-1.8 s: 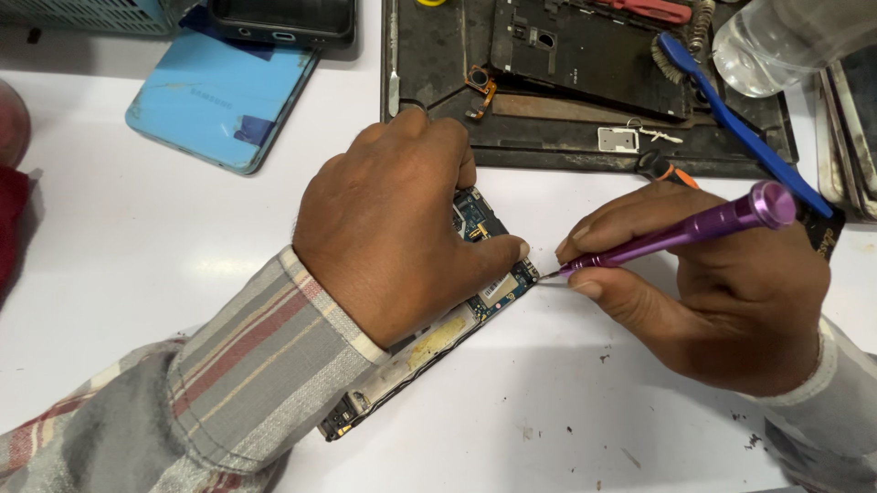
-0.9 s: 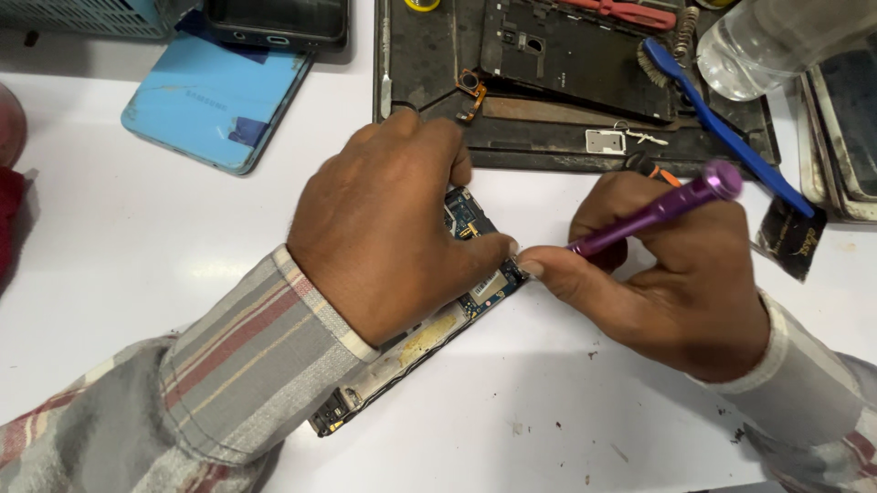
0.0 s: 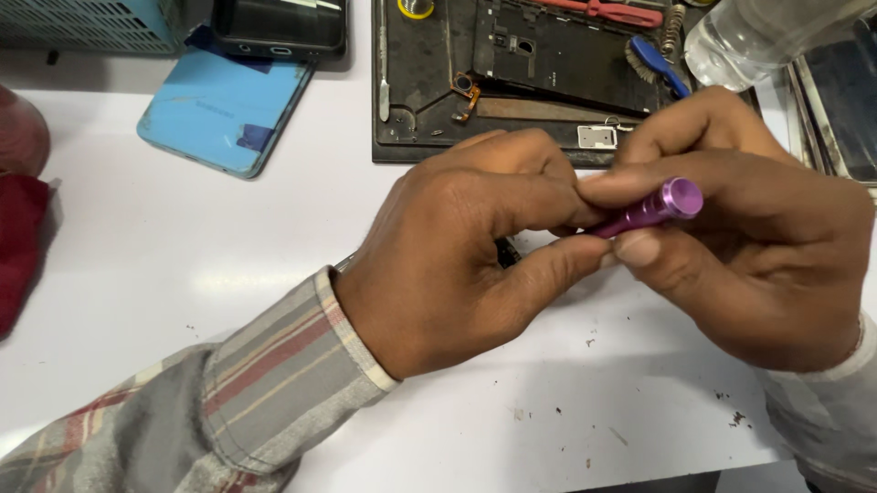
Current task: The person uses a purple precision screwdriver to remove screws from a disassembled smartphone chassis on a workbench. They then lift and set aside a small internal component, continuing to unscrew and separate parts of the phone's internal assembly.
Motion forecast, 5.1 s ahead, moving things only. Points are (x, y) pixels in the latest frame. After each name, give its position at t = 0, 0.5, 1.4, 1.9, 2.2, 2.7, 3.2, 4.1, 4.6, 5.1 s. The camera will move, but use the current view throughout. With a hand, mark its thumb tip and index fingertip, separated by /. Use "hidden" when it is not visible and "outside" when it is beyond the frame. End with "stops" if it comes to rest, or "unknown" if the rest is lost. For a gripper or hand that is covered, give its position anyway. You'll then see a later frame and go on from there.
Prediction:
purple precision screwdriver: (633, 218) (629, 224) (645, 239) (569, 254) (577, 247) (551, 257) stops
left hand: (605, 262)/(603, 232) (579, 279)/(560, 252) (484, 225)/(492, 180) (511, 232)/(472, 183) (510, 233)/(479, 198) (495, 235)/(473, 188) (508, 232)/(473, 187) stops
right hand: (625, 255)/(604, 197) (598, 255)/(598, 214) (605, 275)/(622, 251) (620, 261)/(599, 241) (623, 252)/(631, 225) (620, 238)/(597, 216) (647, 244)/(641, 235) (637, 241)/(577, 216) (656, 253)/(648, 244) (645, 249)/(631, 245)

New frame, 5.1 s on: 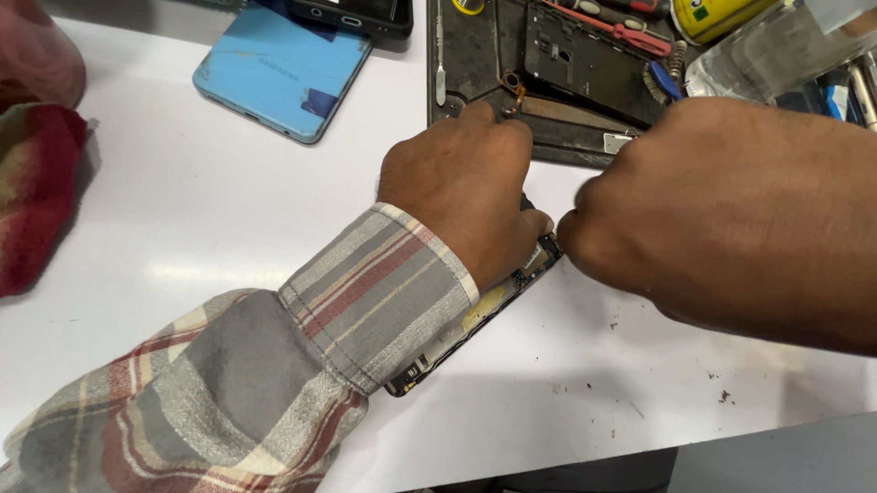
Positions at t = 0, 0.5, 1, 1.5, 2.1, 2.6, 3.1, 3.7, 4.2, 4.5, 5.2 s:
purple precision screwdriver: (575, 248) (574, 248) (659, 116) (646, 122) (494, 94) (446, 103) (576, 196) (597, 206) (562, 217) (592, 180) (570, 221)
left hand: (532, 225)/(504, 175) (528, 226)/(497, 189) (443, 97)/(437, 89) (386, 108)/(392, 109) (387, 105)/(393, 103) (392, 110)/(390, 99) (385, 109)/(397, 89) (381, 113)/(389, 97) (388, 116)/(397, 99) (440, 196)/(420, 177) (475, 246)/(463, 210)
right hand: (665, 246)/(648, 242) (632, 243)/(663, 237) (637, 161)/(620, 98) (602, 126)/(596, 88) (494, 126)/(481, 101) (453, 124)/(465, 107) (568, 224)/(564, 207) (595, 224)/(582, 203) (576, 231)/(578, 212) (595, 206)/(600, 207) (557, 246)/(558, 235)

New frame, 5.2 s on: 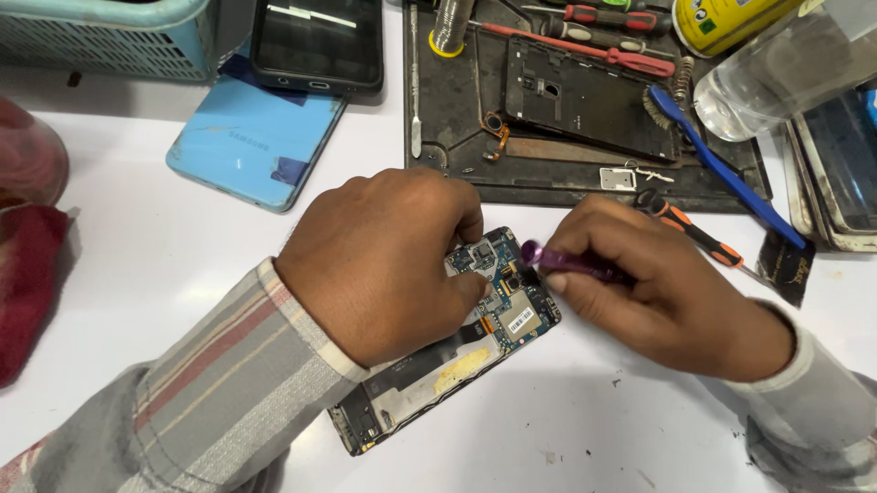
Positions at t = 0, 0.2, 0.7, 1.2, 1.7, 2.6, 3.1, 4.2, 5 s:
purple precision screwdriver: (569, 263) (559, 268) (550, 268) (563, 264) (543, 271) (624, 217) (638, 219) (562, 268) (552, 273)
left hand: (466, 295)/(455, 256) (467, 292)/(459, 249) (472, 290)/(457, 251) (472, 289)/(460, 247) (474, 294)/(456, 252) (562, 253)/(554, 262) (561, 245)/(553, 258) (469, 273)/(465, 228) (469, 281)/(445, 260)
right hand: (555, 291)/(557, 278) (552, 299)/(547, 279) (547, 298)/(543, 275) (557, 293)/(550, 272) (553, 295)/(547, 272) (591, 252)/(598, 223) (602, 246)/(612, 216) (568, 295)/(557, 268) (559, 294)/(555, 270)

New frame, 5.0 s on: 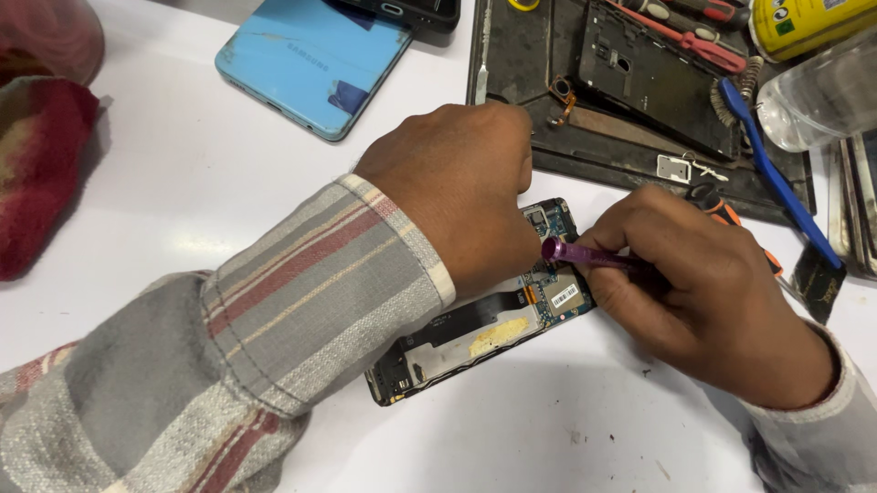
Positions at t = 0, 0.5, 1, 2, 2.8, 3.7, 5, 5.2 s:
purple precision screwdriver: (589, 256) (610, 264) (597, 280) (721, 212) (693, 234) (685, 208) hidden hidden
left hand: (510, 250)/(490, 223) (498, 243)/(495, 197) (498, 245)/(494, 195) (511, 258)/(495, 213) (537, 240)/(532, 190) (700, 248)/(716, 197) (530, 334)/(503, 215) (529, 334)/(505, 214)
right hand: (593, 278)/(593, 253) (628, 283)/(597, 251) (621, 292)/(586, 258) (635, 247)/(640, 214) (595, 269)/(633, 256) (593, 273)/(604, 217) (693, 247)/(651, 242) (712, 257)/(702, 261)

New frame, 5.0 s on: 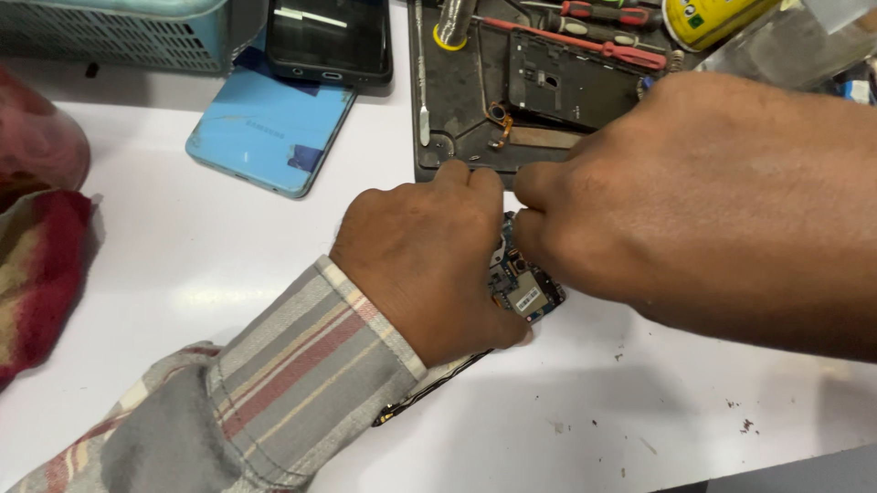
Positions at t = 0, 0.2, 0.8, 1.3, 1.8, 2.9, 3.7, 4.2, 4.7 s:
purple precision screwdriver: hidden hidden hidden hidden hidden (583, 171) (572, 199) stops
left hand: (509, 339)/(467, 234) (508, 339)/(468, 233) (505, 340)/(464, 231) (511, 341)/(468, 234) (507, 337)/(471, 228) (402, 152)/(409, 137) (427, 154)/(424, 153) (412, 153)/(412, 152) (417, 150)/(417, 146)
right hand: (637, 237)/(603, 237) (657, 242)/(649, 247) (645, 260)/(605, 245) (653, 253)/(655, 241) (633, 254)/(630, 251) (586, 204)/(572, 165) (570, 220)/(569, 185) stops

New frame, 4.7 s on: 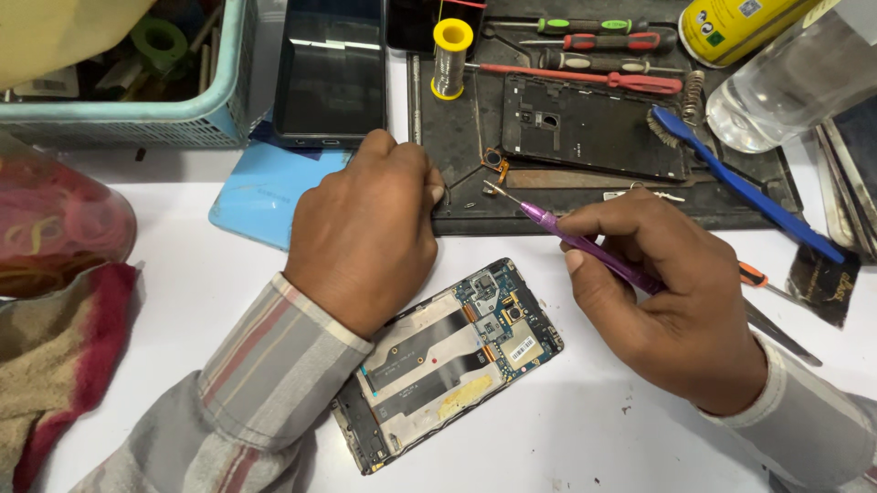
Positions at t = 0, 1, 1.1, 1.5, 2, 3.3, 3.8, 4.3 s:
purple precision screwdriver: (575, 240) (580, 214) (591, 208) (597, 278) (591, 258) (661, 234) (578, 231) (582, 231)
left hand: (420, 196)/(420, 192) (448, 196)/(449, 207) (458, 205)/(464, 218) (529, 267)/(538, 288) (403, 170)/(396, 184) (379, 199)/(387, 167) (384, 208)/(392, 176) (383, 213)/(395, 180)
right hand: (576, 260)/(574, 229) (596, 249)/(588, 193) (607, 247)/(594, 186) (561, 281)/(571, 255) (563, 265)/(567, 250) (623, 228)/(609, 204) (536, 235)/(536, 207) (543, 234)/(539, 209)

